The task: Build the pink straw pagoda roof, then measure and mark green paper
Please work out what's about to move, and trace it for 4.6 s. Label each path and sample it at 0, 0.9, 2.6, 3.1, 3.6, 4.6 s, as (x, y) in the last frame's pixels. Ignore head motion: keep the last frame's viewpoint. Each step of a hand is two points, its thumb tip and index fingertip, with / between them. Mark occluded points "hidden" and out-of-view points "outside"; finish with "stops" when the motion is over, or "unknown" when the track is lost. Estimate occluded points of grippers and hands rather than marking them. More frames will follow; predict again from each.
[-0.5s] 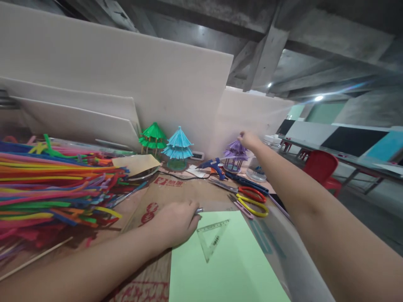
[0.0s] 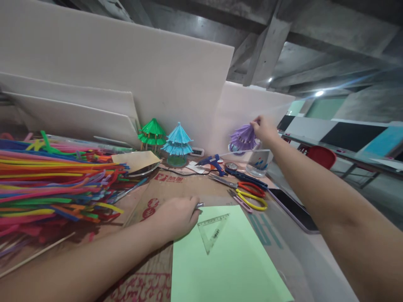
purple straw pagoda: (243, 139) outside outside outside outside hidden
lilac pen: (199, 206) hidden hidden hidden (195, 190) (227, 202)
right hand: (251, 123)/(251, 123) outside outside outside (198, 171)/(200, 177) (227, 213)/(223, 222)

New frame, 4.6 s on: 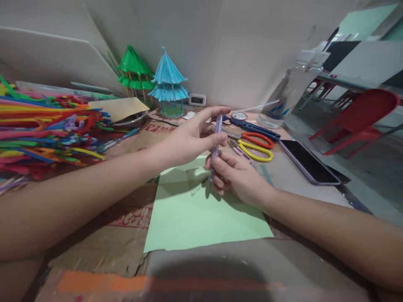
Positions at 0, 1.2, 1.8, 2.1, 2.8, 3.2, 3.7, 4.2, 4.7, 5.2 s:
lilac pen: (215, 148) (256, 147) (262, 143) (268, 141) (258, 130) (257, 176) (255, 190) (254, 172) (255, 175) (253, 176)
clear triangle ruler: (198, 178) (206, 177) (227, 171) (225, 180) (223, 176) (212, 182) (209, 191) (218, 189) (210, 198) (205, 187)
green paper sheet: (203, 206) (203, 206) (229, 203) (220, 210) (212, 207) stops
orange and yellow scissors: (247, 143) (247, 143) (247, 143) (248, 133) (249, 136) stops
left hand: (230, 137)/(233, 114) (201, 203)/(203, 169) (226, 204)/(229, 192) (211, 213)/(214, 206) (214, 207)/(217, 193) (207, 223)/(211, 208) (194, 228)/(210, 218) (197, 197)/(207, 195) (198, 198)/(206, 195) (202, 191)/(202, 191)
right hand: (211, 159)/(208, 170) (230, 156)/(235, 160) (238, 147)/(235, 154) (241, 142)/(234, 147) (238, 126)/(234, 131) (228, 165)/(219, 164) (223, 176)/(218, 175) (230, 159)/(225, 159) stops

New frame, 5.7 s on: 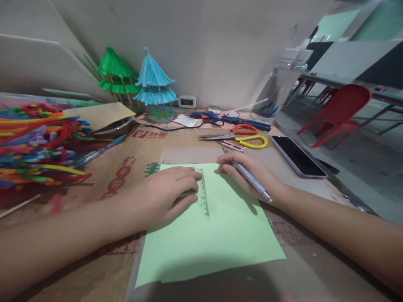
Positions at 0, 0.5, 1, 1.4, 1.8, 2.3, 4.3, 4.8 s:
lilac pen: (249, 180) (249, 180) (249, 181) (248, 182) (248, 182) (249, 182) (233, 154) (237, 153)
right hand: (225, 166)/(218, 165) (225, 167)/(218, 167) (224, 168)/(217, 168) (225, 168)/(218, 168) (224, 167)/(217, 168) (225, 167)/(217, 167) (202, 159)/(212, 162) (203, 155)/(209, 159)

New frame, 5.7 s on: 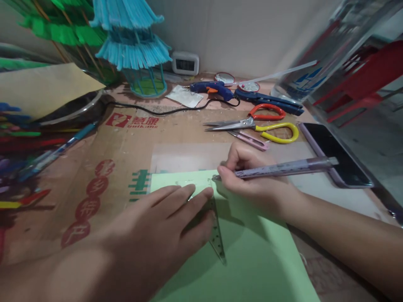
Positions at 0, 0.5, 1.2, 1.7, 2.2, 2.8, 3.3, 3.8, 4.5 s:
lilac pen: (276, 170) (275, 170) (270, 176) (272, 184) (274, 191) (277, 186) (275, 189) (277, 197) (286, 219)
clear triangle ruler: (215, 233) (215, 232) (214, 228) (214, 227) (213, 225) (216, 228) stops
left hand: (180, 237)/(210, 216) (184, 235)/(210, 216) (191, 228)/(206, 219) (187, 227)/(210, 216) (183, 225)/(208, 214) (213, 238)/(208, 222) (212, 238)/(207, 223) (214, 236)/(207, 221) (218, 242)/(204, 221)
right hand: (219, 171)/(234, 175) (218, 171)/(233, 175) (220, 173)/(235, 180) (220, 184)/(235, 189) (222, 196)/(239, 199) (225, 199)/(227, 194) (228, 203)/(236, 203) (230, 212)/(237, 213) (235, 241)/(243, 243)

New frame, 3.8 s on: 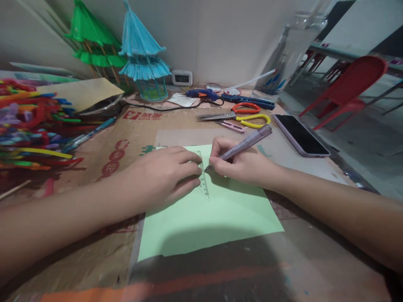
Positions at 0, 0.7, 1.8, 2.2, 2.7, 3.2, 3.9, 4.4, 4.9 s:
lilac pen: (241, 147) (243, 155) (244, 158) (243, 158) (243, 158) (245, 139) (247, 143) stops
left hand: (200, 179)/(197, 178) (203, 185)/(195, 177) (203, 185)/(194, 176) (203, 186)/(194, 176) (203, 185)/(194, 176) (198, 186)/(198, 178) stops
right hand: (212, 164)/(216, 164) (213, 177)/(218, 177) (214, 185)/(219, 184) (214, 184)/(220, 183) (214, 185)/(221, 184) (213, 156)/(216, 155) (211, 158)/(218, 160) (211, 161)/(218, 162) (212, 161)/(218, 162)

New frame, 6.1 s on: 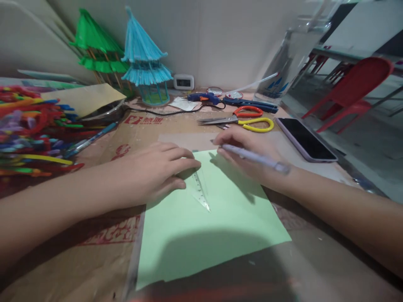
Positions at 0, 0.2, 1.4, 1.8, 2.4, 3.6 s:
lilac pen: (253, 157) (233, 168) hidden hidden hidden hidden
clear triangle ruler: (198, 188) (189, 175) hidden hidden (231, 122) hidden
left hand: (187, 181)/(197, 168) (180, 185)/(178, 177) unknown
right hand: (221, 149)/(216, 149) (227, 143)/(216, 141) unknown

